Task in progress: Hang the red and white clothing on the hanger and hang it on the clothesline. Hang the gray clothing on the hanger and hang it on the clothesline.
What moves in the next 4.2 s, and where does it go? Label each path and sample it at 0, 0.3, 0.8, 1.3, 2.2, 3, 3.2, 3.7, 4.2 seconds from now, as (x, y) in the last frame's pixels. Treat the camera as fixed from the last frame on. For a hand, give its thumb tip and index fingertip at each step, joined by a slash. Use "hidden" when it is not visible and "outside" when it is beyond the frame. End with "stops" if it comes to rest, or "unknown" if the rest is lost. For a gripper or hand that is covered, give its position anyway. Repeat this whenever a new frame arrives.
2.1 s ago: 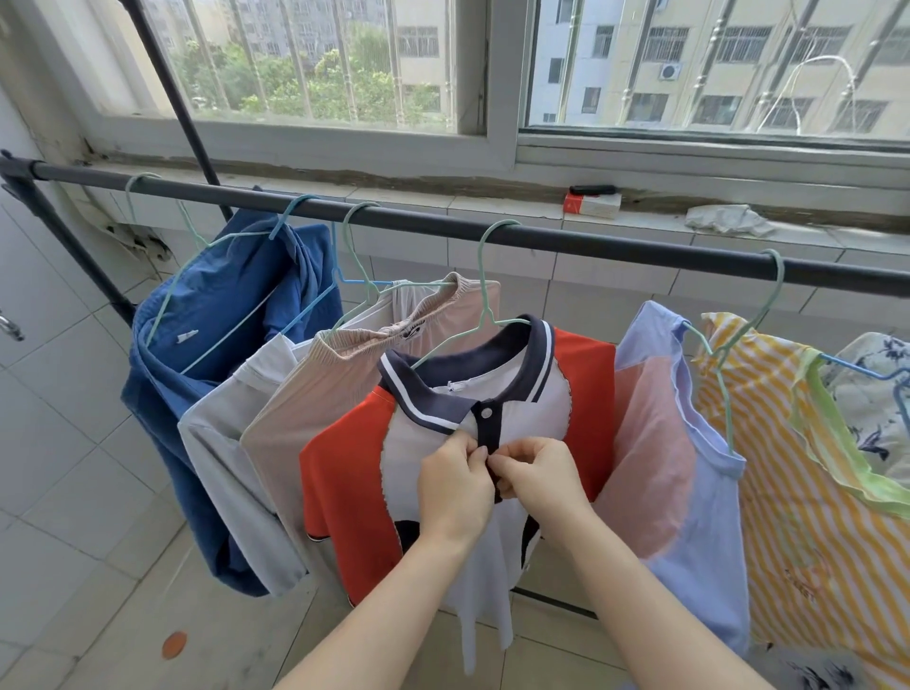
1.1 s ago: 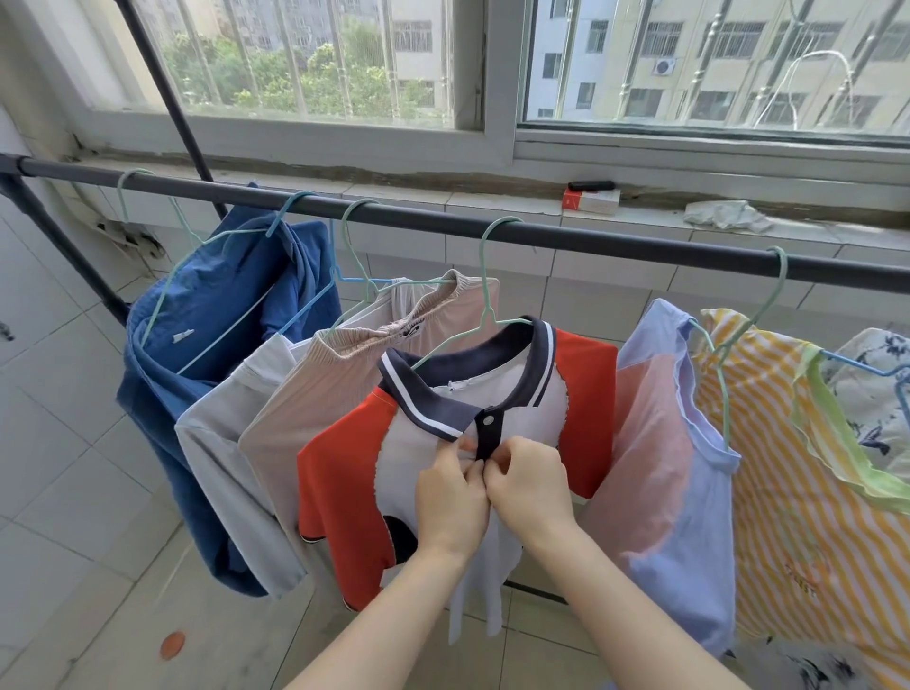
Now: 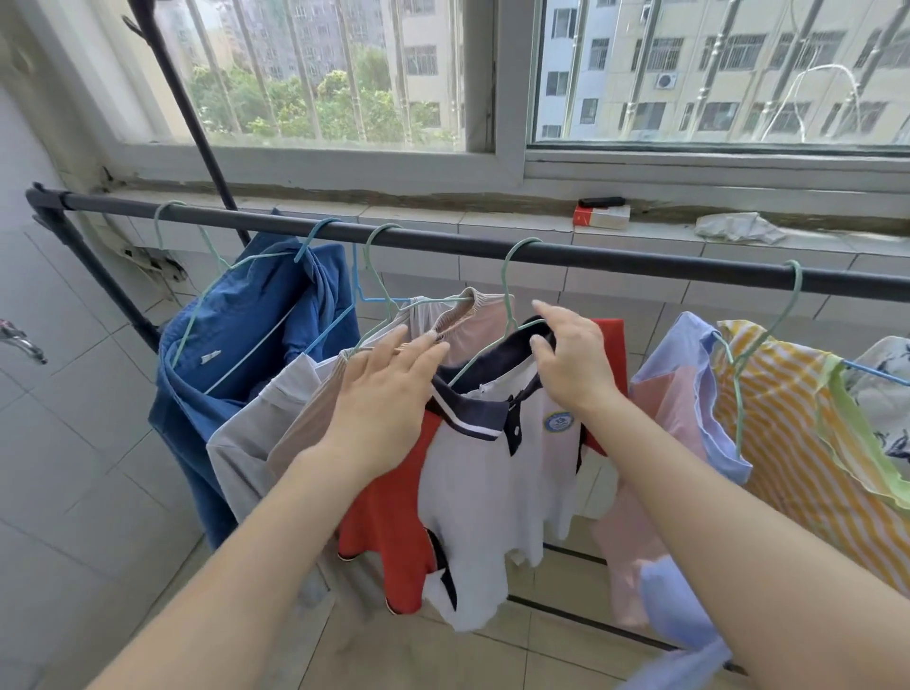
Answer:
red and white polo shirt: (483, 469) (479, 466) (479, 481) (488, 496) (523, 506) (486, 529) (471, 426) stops
light green hanger: (510, 324) (514, 330) (509, 332) (518, 340) (523, 320) (528, 309) (517, 322) stops
beige pants: (320, 420) (320, 420) (320, 420) (320, 420) (320, 420) (379, 432) (377, 463) (386, 474) (411, 457)
gray zip jacket: (256, 448) (256, 448) (256, 448) (256, 448) (256, 448) (256, 448) (256, 448) (289, 489) (248, 458)
blue hanger: (355, 302) (355, 302) (355, 302) (355, 302) (355, 302) (355, 302) (355, 302) (355, 302) (335, 297)
left hand: (422, 374)/(445, 330) (448, 416)/(435, 393) (463, 435)/(458, 363) (460, 420)/(437, 414) (524, 432)/(511, 421) (355, 401)/(335, 358) (358, 413)/(370, 373) (315, 388)/(310, 351) (268, 370)/(275, 371)
right hand: (538, 331)/(534, 301) (556, 322)/(529, 317) (546, 332)/(530, 306) (570, 364)/(562, 326) (528, 326)/(515, 308) (474, 354)/(473, 330) (411, 381)/(406, 365) (382, 377)/(388, 352) (312, 347)/(306, 332)

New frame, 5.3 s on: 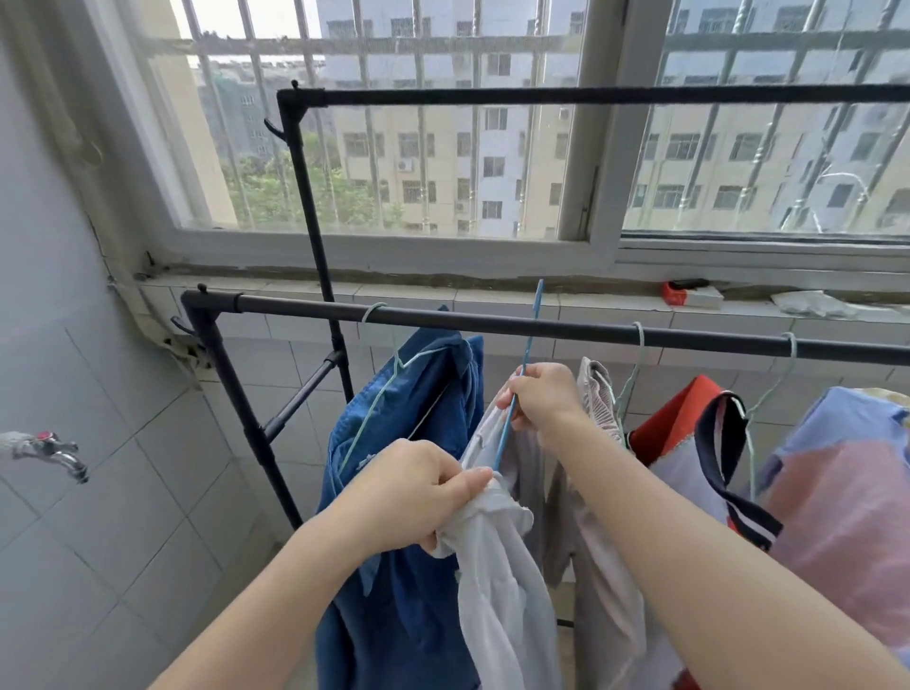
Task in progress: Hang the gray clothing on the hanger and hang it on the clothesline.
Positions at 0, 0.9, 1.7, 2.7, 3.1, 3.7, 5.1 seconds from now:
gray zip jacket: (498, 555) (409, 592) (360, 594) (371, 662) outside outside outside
blue hanger: (520, 381) (530, 474) (448, 516) (489, 548) (524, 617) (521, 602) (393, 523)
left hand: (491, 466)/(442, 514) (352, 505)/(359, 500) (357, 466)/(331, 460) (379, 522)/(438, 494) (332, 551)/(365, 539) (334, 579)/(368, 593) (376, 539)/(380, 539)
right hand: (518, 388)/(507, 383) (515, 461)/(506, 453) (440, 509)/(436, 505) (472, 538)/(467, 541) (481, 581)/(501, 607) (463, 583)/(493, 618) (368, 506)/(372, 528)

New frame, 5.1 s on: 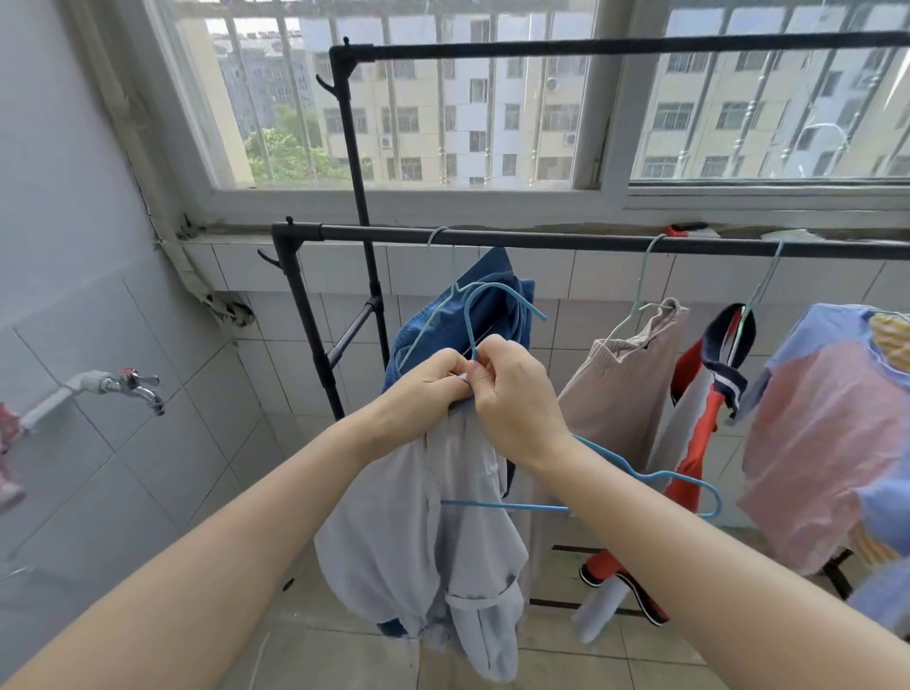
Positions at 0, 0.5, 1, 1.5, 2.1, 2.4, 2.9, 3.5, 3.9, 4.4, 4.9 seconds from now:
gray zip jacket: (427, 526) (391, 513) (369, 491) (380, 512) (350, 505) (351, 509) (370, 512) (384, 511) (401, 513) (418, 506) (436, 476)
blue hanger: (479, 384) (435, 340) (384, 320) (318, 325) (311, 368) (326, 373) (378, 392) (387, 386) (409, 370) (435, 376) (461, 324)
left hand: (477, 384)/(478, 385) (438, 328)/(451, 343) (383, 300)/(395, 330) (320, 295)/(323, 335) (310, 341)/(305, 372) (331, 349)/(316, 380) (376, 376)/(351, 400) (388, 372)/(385, 382) (361, 382)/(366, 375) (390, 433)/(371, 442) (431, 364)/(408, 385)
right hand: (470, 358)/(476, 371) (456, 472)/(479, 487) (474, 434)/(468, 452) (470, 460)/(479, 456) (508, 431)/(494, 420) (508, 406)/(515, 423) (441, 373)/(445, 404) (452, 400)/(436, 382) (466, 388)/(464, 398) (486, 387)/(489, 400) (497, 331)/(485, 328)

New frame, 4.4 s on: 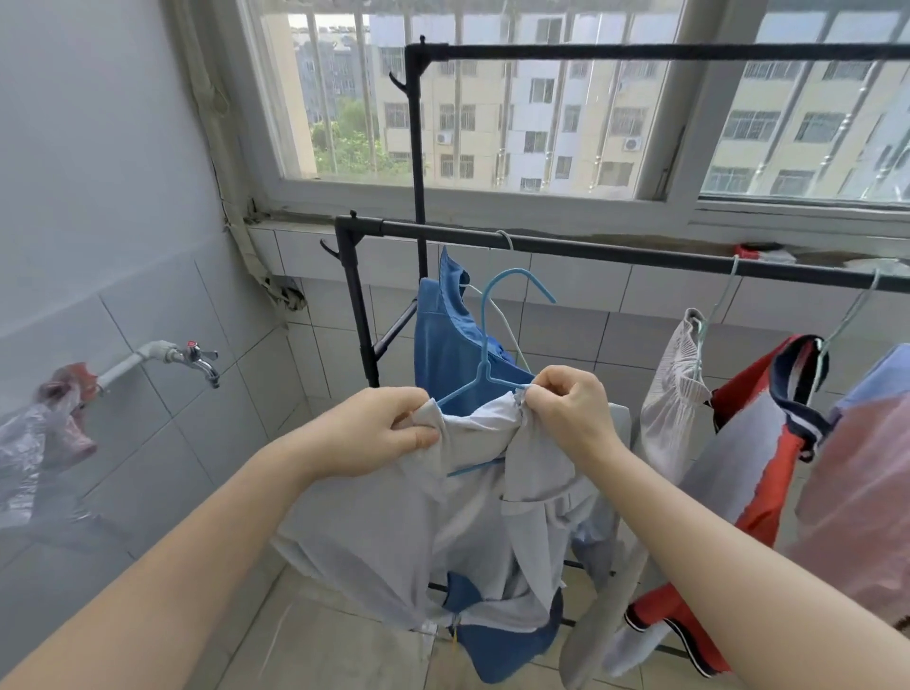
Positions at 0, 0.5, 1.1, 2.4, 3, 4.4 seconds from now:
gray zip jacket: (455, 505) (473, 477) (557, 438) (531, 439) (513, 436) (516, 448)
blue hanger: (483, 377) (513, 329) (585, 302) (555, 317) stops
left hand: (435, 429)/(415, 436) (480, 365)/(456, 384) (570, 328)/(570, 337) (497, 364)/(505, 356) (567, 459)/(547, 425) (495, 530)/(500, 512)
right hand: (532, 394)/(534, 407) (548, 337)/(535, 333) (597, 316)/(586, 310) (566, 433)/(563, 440) (569, 442)/(585, 449) (548, 491)/(588, 433)

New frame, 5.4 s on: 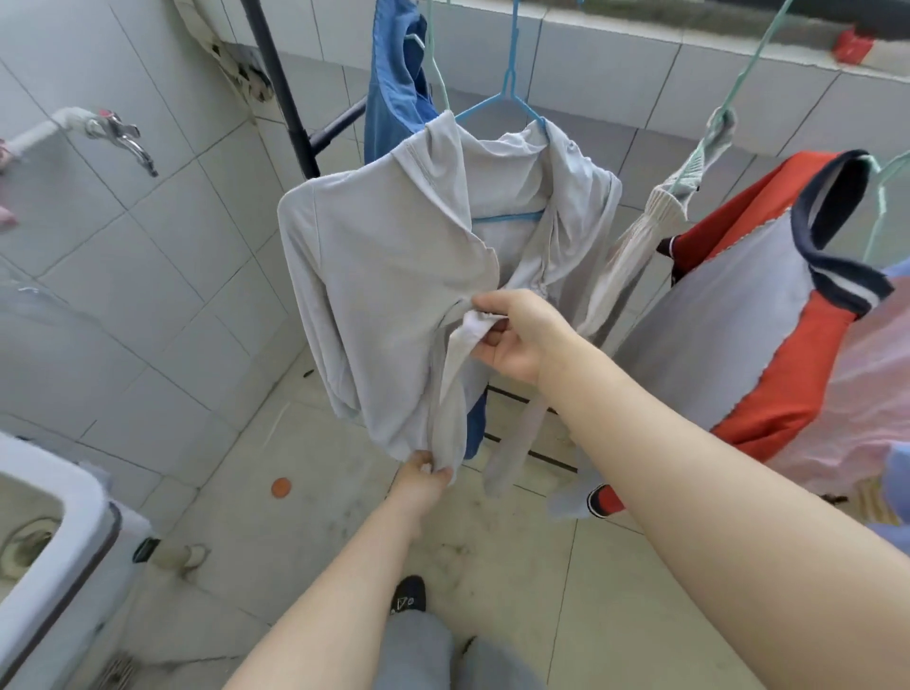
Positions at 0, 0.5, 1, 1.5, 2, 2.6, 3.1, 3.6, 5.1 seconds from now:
gray zip jacket: (441, 285) (466, 300) (467, 303) (467, 301) (469, 300) (465, 326) (465, 286) (456, 300) (487, 296)
blue hanger: (508, 95) (508, 95) (508, 95) (508, 95) (508, 95) (508, 95) (508, 95) (508, 95) (542, 143)
left hand: (447, 464)/(438, 455) (414, 499)/(408, 482) (429, 491)/(438, 485) (438, 490)/(438, 480) (447, 494)/(441, 486) (433, 572)/(441, 555) (482, 427)/(460, 417) (469, 445)/(455, 463) (491, 242)/(479, 270)
right hand: (470, 306)/(468, 305) (466, 384)/(463, 349) (455, 523)/(448, 511) (457, 478)/(449, 476) (460, 478)/(446, 478) (496, 378)/(490, 378) (471, 387)/(469, 386) (500, 324)/(492, 321) (530, 168)/(526, 202)

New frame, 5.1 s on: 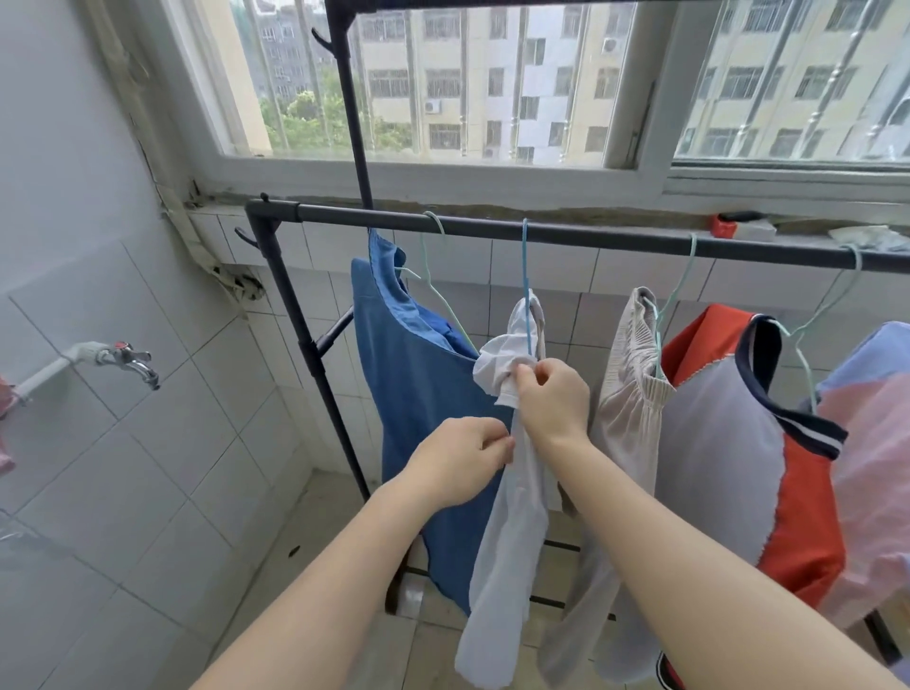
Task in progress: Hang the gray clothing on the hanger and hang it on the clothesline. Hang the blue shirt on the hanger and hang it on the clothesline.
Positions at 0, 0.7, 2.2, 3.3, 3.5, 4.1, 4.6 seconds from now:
gray zip jacket: (515, 484) (579, 433) (468, 331) stops
blue hanger: (529, 341) (576, 318) (568, 307) stops
blue shirt: (427, 405) (466, 401) (311, 375) (333, 374) (325, 377) (304, 382) (296, 402)
light green hanger: (428, 282) (427, 281) (372, 278) (385, 278) (382, 276) (381, 283) (400, 298)
left hand: (508, 433)/(503, 461) (456, 374)/(458, 362) (306, 353)/(306, 345) (256, 364)/(271, 366) (253, 381)/(274, 380) (286, 358)/(298, 355) (266, 362)/(279, 359)
right hand: (524, 363)/(529, 393) (583, 358)/(600, 321) (376, 285)/(383, 306) (352, 294)/(342, 312) (352, 298)/(341, 313) (365, 303)/(367, 280) (392, 295)/(394, 322)

